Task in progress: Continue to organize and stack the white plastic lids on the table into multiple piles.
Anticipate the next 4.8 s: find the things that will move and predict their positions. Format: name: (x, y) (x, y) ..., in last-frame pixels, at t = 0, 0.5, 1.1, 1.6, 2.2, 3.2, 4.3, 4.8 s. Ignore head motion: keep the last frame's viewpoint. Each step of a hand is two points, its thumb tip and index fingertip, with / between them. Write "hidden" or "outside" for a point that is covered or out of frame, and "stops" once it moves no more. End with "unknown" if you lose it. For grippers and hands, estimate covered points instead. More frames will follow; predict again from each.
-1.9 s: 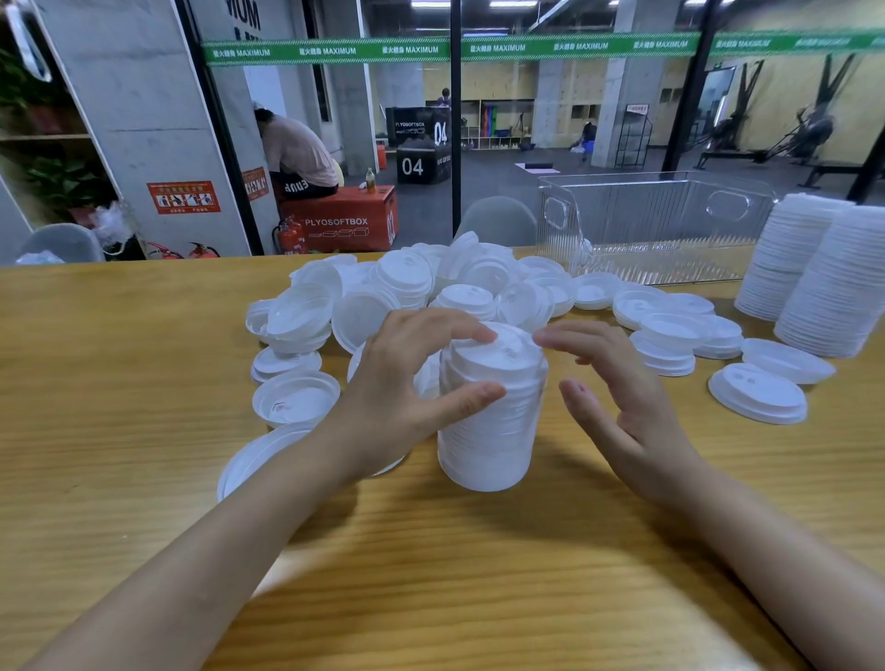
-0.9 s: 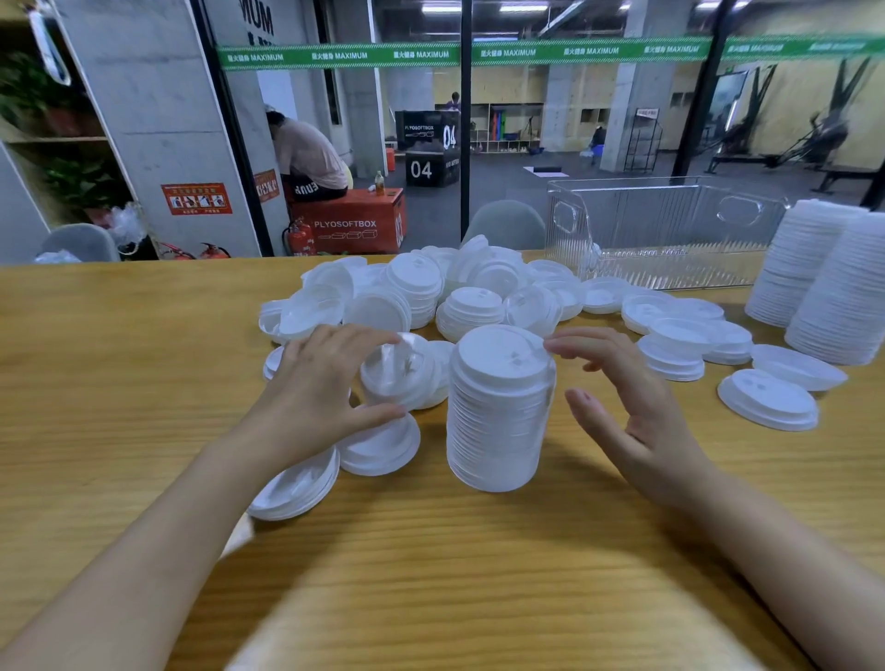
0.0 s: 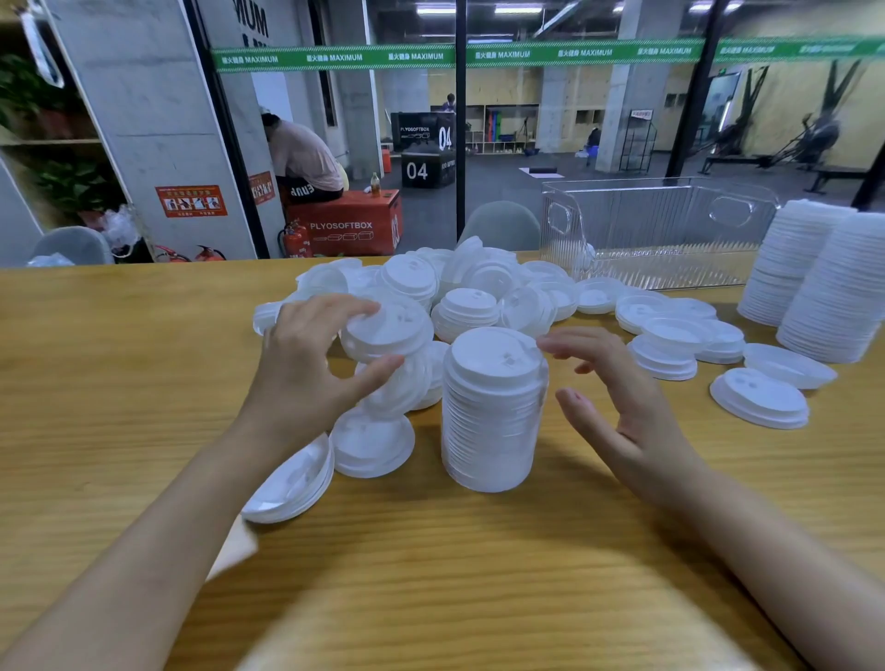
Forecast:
white plastic lid: (386, 328) (494, 342) (496, 350) (496, 350) (496, 350) hidden hidden hidden
white plastic lid: (393, 387) (393, 387) (393, 387) (390, 374) (403, 316) (498, 343) (497, 346) hidden
white plastic lid: hidden hidden hidden hidden (421, 362) (421, 362) (389, 347) (488, 315)
left hand: (398, 356)/(380, 310) (495, 376)/(491, 325) (449, 358)/(443, 301) (402, 413)/(388, 339) (409, 344)/(399, 296) (482, 377)/(477, 316) (408, 356)/(382, 325) (492, 349)/(485, 301)
right hand: (562, 375)/(538, 341) (575, 366)/(550, 327) (568, 372)/(543, 335) (562, 375)/(538, 341) (561, 377)/(537, 335) (566, 379)/(541, 339) (564, 377)/(543, 334) (569, 369)/(553, 326)

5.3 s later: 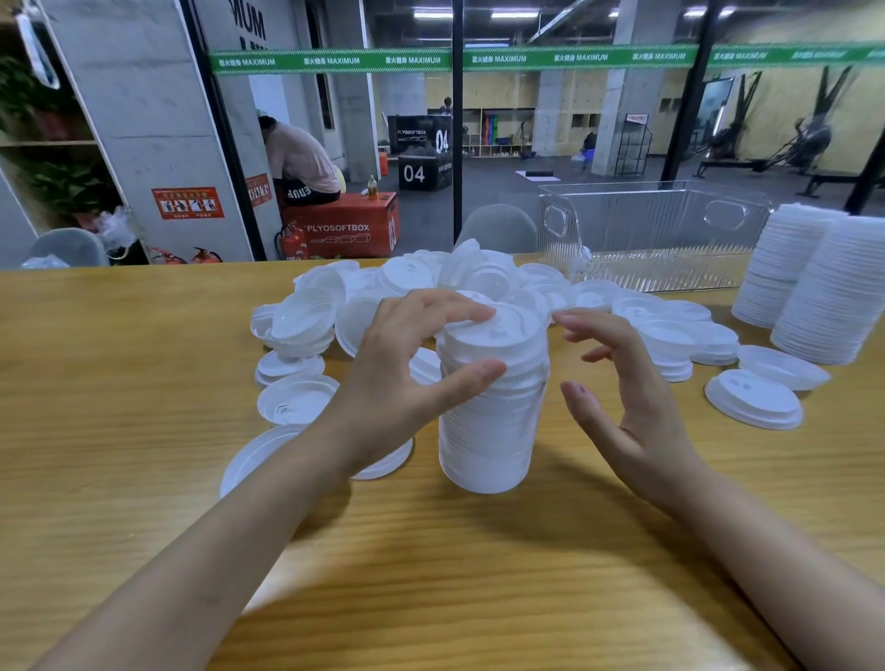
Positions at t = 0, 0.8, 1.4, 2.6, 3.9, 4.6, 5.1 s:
white plastic lid: (386, 458) (386, 458) (372, 456) (497, 324) (498, 339) stops
white plastic lid: (259, 461) (259, 461) (259, 461) (259, 461) (372, 421) (364, 388) (459, 291)
white plastic lid: (296, 400) (296, 400) (296, 400) (296, 400) (357, 376) hidden hidden
left hand: (497, 363)/(498, 317) (490, 376)/(494, 320) (398, 448)/(392, 392) (515, 355)/(499, 303) (415, 406)/(387, 367) (387, 425)/(368, 335) (471, 326)/(446, 276)
right hand: (567, 372)/(561, 319) (552, 384)/(533, 336) (568, 402)/(565, 339) (568, 372)/(565, 315) (561, 391)/(557, 321) (559, 391)/(558, 323) (566, 350)/(563, 289)

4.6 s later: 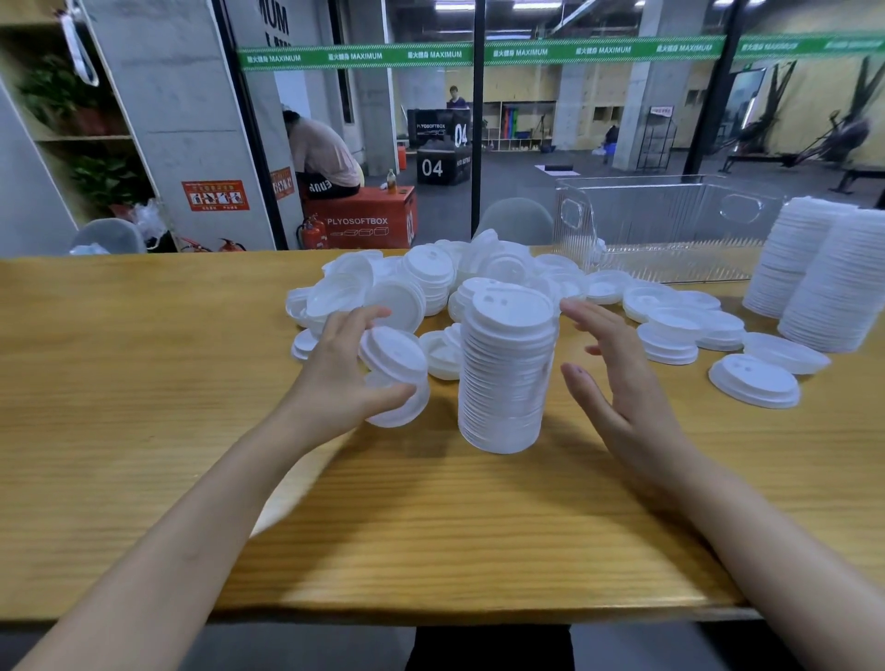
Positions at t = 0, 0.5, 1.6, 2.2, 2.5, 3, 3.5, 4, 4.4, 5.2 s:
white plastic lid: (394, 356) (481, 269) (512, 302) (512, 302) (512, 302) hidden hidden hidden hidden hidden
white plastic lid: (400, 407) (400, 407) (400, 407) (398, 377) (395, 312) (514, 286) (510, 295) stops
white plastic lid: hidden hidden (398, 329) (398, 329) (398, 329) (398, 329) (398, 329) (398, 329) (392, 332) (385, 347)
left hand: (413, 390)/(397, 312) (490, 300)/(469, 257) (426, 394)/(413, 339) (420, 414)/(421, 337) (431, 352)/(381, 285) (533, 320)/(495, 259) (523, 329)/(493, 268) (402, 337)/(388, 311) (385, 344)/(385, 348) (391, 358)/(375, 334)
right hand: (568, 361)/(568, 301) (574, 324)/(573, 271) (567, 348)/(561, 293) (568, 350)/(562, 296) (568, 350)/(562, 296) (581, 342)/(586, 283) (563, 350)/(554, 294) (565, 351)/(562, 293) stops

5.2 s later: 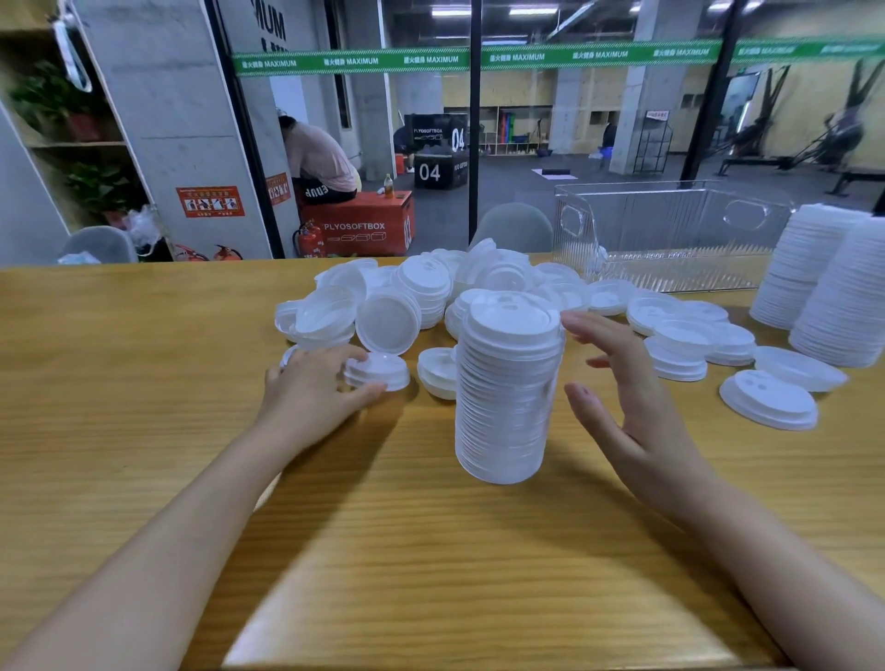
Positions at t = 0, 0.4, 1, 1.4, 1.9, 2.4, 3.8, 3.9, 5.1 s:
white plastic lid: (376, 371) (469, 276) (515, 310) (512, 310) (512, 310) (512, 310) (512, 310) (512, 310) hidden
white plastic lid: hidden hidden hidden hidden hidden (379, 346) (378, 334) (378, 323) (518, 304)
white plastic lid: (315, 362) (315, 362) (315, 362) (326, 357) (331, 355) (371, 411) stops
left hand: (384, 377)/(368, 351) (455, 298)/(453, 262) (503, 340)/(504, 293) (389, 309)/(387, 293) (342, 349)/(339, 313) (373, 318)/(351, 292) (387, 353)/(381, 317) (386, 339)/(380, 306) (516, 328)/(505, 265)

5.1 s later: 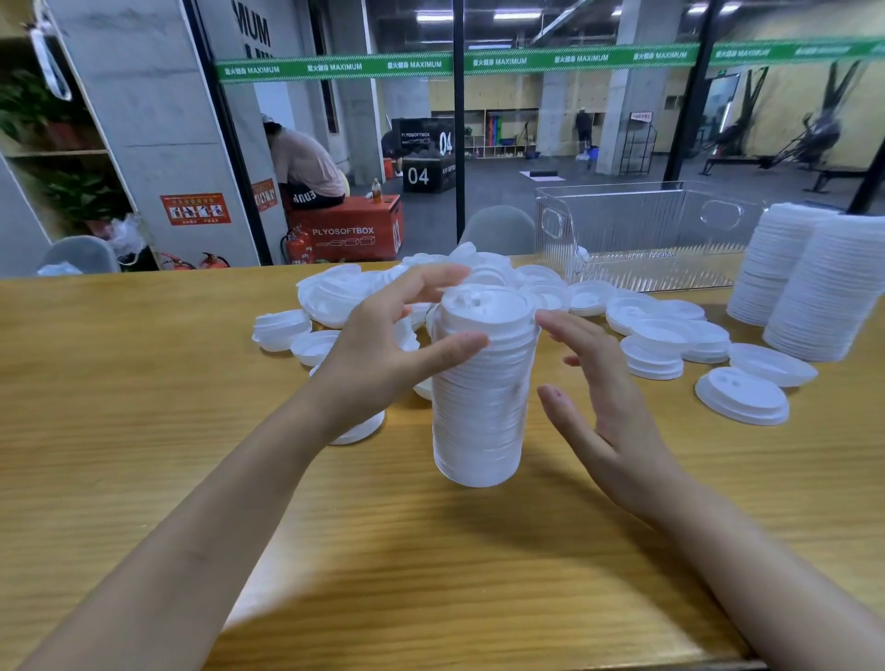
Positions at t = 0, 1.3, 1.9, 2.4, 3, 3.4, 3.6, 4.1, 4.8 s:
tall stack of white lids: (481, 390) (481, 390) (481, 390) (481, 390) (481, 390) (480, 385) (488, 383) (811, 397) outside
white plastic lid: (359, 425) (351, 411) (348, 330) (484, 292) (485, 303) (485, 300) (492, 298) outside outside
left hand: (483, 333)/(473, 269) (370, 432)/(346, 395) (347, 335)/(344, 318) (479, 319)/(474, 278) (471, 336)/(454, 269) (464, 477)/(442, 364) (477, 484)/(454, 359) (825, 515)/(776, 369) (865, 372)/(826, 309)
right hand: (547, 378)/(542, 312) (547, 380)/(541, 317) (549, 378)/(543, 316) (557, 371)/(554, 310) (549, 376)/(553, 310) (484, 475)/(518, 365) (488, 482)/(513, 382) (806, 511)/(845, 406) (882, 395)/outside

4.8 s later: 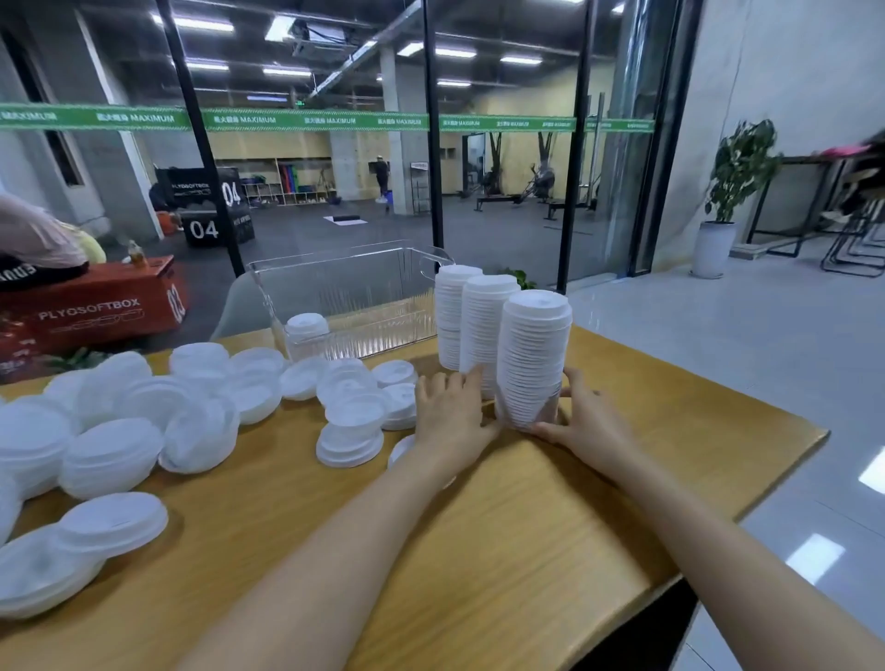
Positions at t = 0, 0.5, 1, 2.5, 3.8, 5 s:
small bunch of white lids: (108, 526) (108, 526) (108, 526) (49, 580) (44, 625) (41, 656)
white plastic lid: (199, 433) (199, 433) (199, 433) (197, 448) (192, 493) (129, 572)
left hand: (508, 411)/(479, 359) (397, 460)/(377, 407) (10, 578)/(7, 517) outside/(1, 586) outside/(12, 621) outside
right hand: (524, 426)/(559, 365) (436, 486)/(458, 419) (82, 559)/(113, 476) (143, 497)/(152, 464) (126, 556)/(144, 505) (48, 657)/(62, 591)

